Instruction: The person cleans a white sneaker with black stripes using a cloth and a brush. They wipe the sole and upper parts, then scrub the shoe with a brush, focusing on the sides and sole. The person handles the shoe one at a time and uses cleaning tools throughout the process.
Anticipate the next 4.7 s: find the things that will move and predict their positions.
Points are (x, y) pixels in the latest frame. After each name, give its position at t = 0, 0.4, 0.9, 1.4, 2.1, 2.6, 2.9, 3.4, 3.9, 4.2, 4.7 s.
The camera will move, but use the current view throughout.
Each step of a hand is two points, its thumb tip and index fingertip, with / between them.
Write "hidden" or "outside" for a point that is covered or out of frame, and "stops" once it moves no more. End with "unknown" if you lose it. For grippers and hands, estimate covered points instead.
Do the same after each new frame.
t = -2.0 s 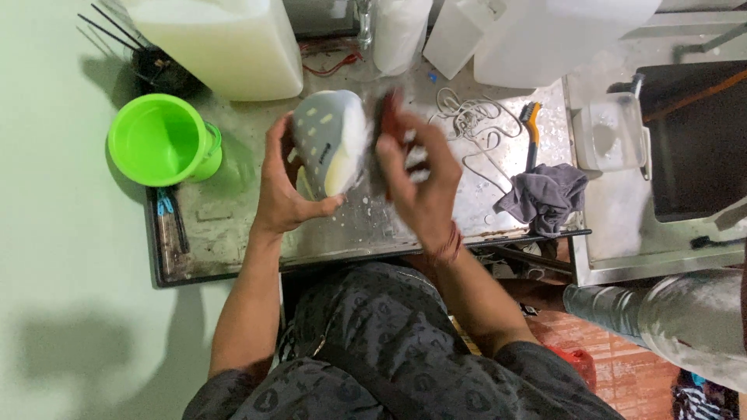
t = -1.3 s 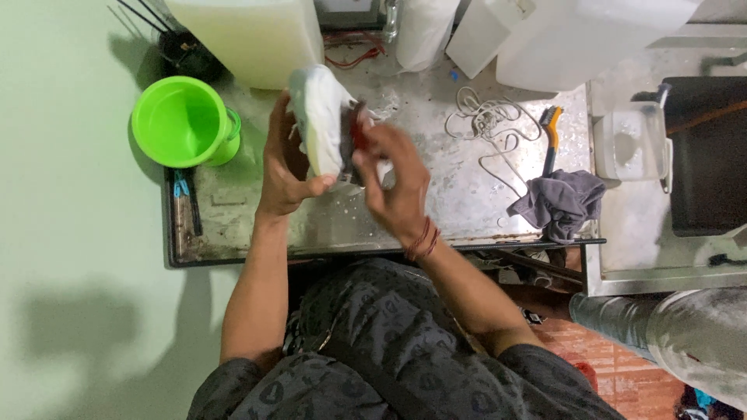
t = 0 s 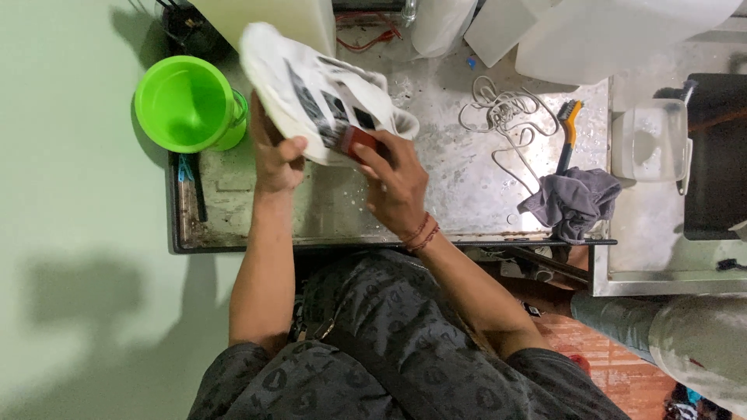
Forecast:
white sneaker with black stripes: (320, 100) (309, 99) (312, 101) (310, 105) (311, 104) (309, 115) (316, 122) (317, 130) (314, 125) (321, 128) (330, 105)
red-brown scrub brush: (355, 142) (381, 137) (366, 129) (361, 132) (356, 134) (378, 141) (361, 125) (367, 144) (342, 112) (347, 97) (368, 134)
left hand: (308, 139)/(266, 69) (298, 129)/(256, 77) (311, 139)/(265, 80) (303, 131)/(262, 86) (306, 133)/(265, 85) (301, 149)/(256, 95) (320, 163)/(272, 101) (311, 169)/(270, 100) (336, 175)/(291, 104) (347, 182)/(297, 101) (336, 154)/(296, 93)
right hand: (365, 159)/(353, 145) (386, 154)/(381, 140) (373, 142)/(366, 128) (373, 144)/(362, 136) (367, 146)/(356, 136) (385, 156)/(378, 145) (372, 143)/(360, 128) (382, 155)/(371, 146) (346, 129)/(342, 105) (345, 117)/(349, 87) (361, 155)/(367, 128)

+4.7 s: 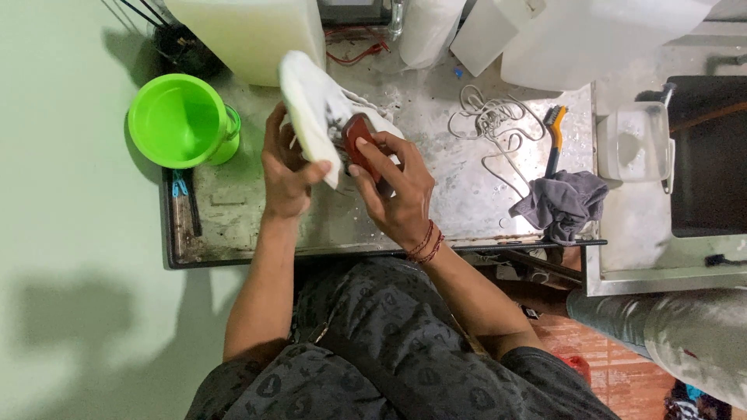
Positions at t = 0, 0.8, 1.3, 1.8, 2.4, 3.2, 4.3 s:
white sneaker with black stripes: (322, 117) (299, 114) (295, 136) (317, 164) (367, 155) (350, 148) (336, 147)
red-brown scrub brush: (360, 145) (363, 161) (388, 161) (407, 160) (379, 160) (383, 167) (392, 157)
left hand: (329, 164)/(288, 106) (278, 134)/(256, 92) (265, 152)/(246, 118) (287, 186)/(279, 152) (395, 178)/(390, 161) (343, 160)/(335, 146) (334, 163)/(328, 149)
right hand: (353, 165)/(358, 139) (368, 177)/(359, 164) (395, 170)/(397, 152) (398, 185)/(396, 152) (399, 148)/(381, 143) (383, 178)/(388, 161) (398, 170)/(398, 150)

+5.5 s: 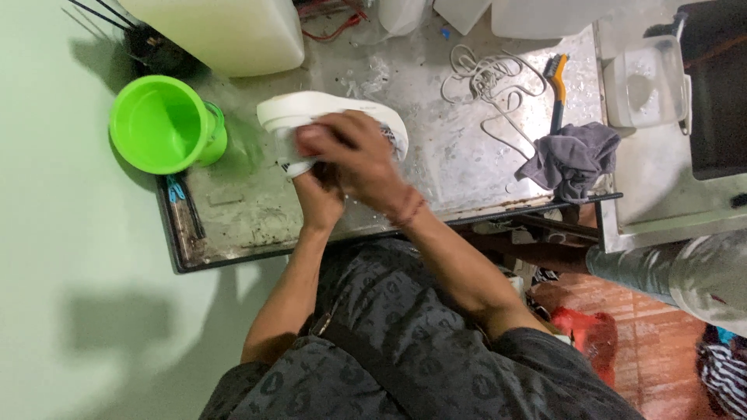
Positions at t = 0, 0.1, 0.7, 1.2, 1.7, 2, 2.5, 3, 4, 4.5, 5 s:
white sneaker with black stripes: (329, 128) (329, 127) (324, 129) (326, 134) (328, 137) (341, 139) (341, 145) (333, 146) (324, 145) (312, 152) (296, 162)
red-brown scrub brush: (306, 141) (293, 144) (349, 146) (371, 157) (348, 164) (361, 153) (376, 148) (375, 151) (390, 143) (358, 157) (345, 155)
left hand: (330, 156)/(323, 138) (332, 159)/(325, 139) (343, 164)/(340, 132) (327, 196)/(326, 159) (314, 158)/(329, 137) (335, 144)/(335, 133) (352, 162)/(346, 151) (343, 165)/(338, 156) (325, 142)/(339, 129) (297, 145)/(315, 129) (347, 167)/(355, 157)
right hand: (322, 153)/(302, 135) (314, 149)/(291, 142) (363, 189)/(345, 139) (380, 166)/(369, 151) (356, 171)/(346, 157) (367, 162)/(358, 147) (386, 154)/(376, 140) (381, 157)/(369, 143) (402, 150)/(394, 137) (371, 165)/(361, 150) (356, 163)/(343, 148)

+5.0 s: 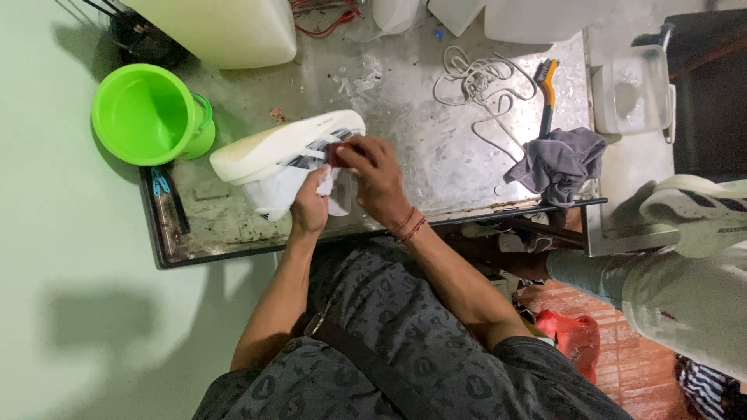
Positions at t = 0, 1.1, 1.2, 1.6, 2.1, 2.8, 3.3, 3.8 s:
white sneaker with black stripes: (289, 161) (289, 153) (289, 152) (287, 155) (267, 182) (264, 186) (251, 188) (254, 184)
red-brown scrub brush: (338, 155) (360, 129) (358, 130) (364, 123) (352, 137) (329, 150) (358, 125) (312, 152)
left hand: (340, 167)/(349, 158) (335, 163)/(325, 147) (346, 161)/(338, 145) (324, 131)/(325, 130) (327, 178)/(350, 173) (320, 178)/(345, 161) (312, 189)/(341, 183) (323, 204)/(338, 210)
right hand: (349, 163)/(337, 148) (363, 140)/(360, 119) (360, 139)/(357, 119) (370, 135)/(367, 114) (370, 172)/(350, 130) (338, 150)/(323, 143) (371, 131)/(355, 118) (331, 155)/(308, 147)

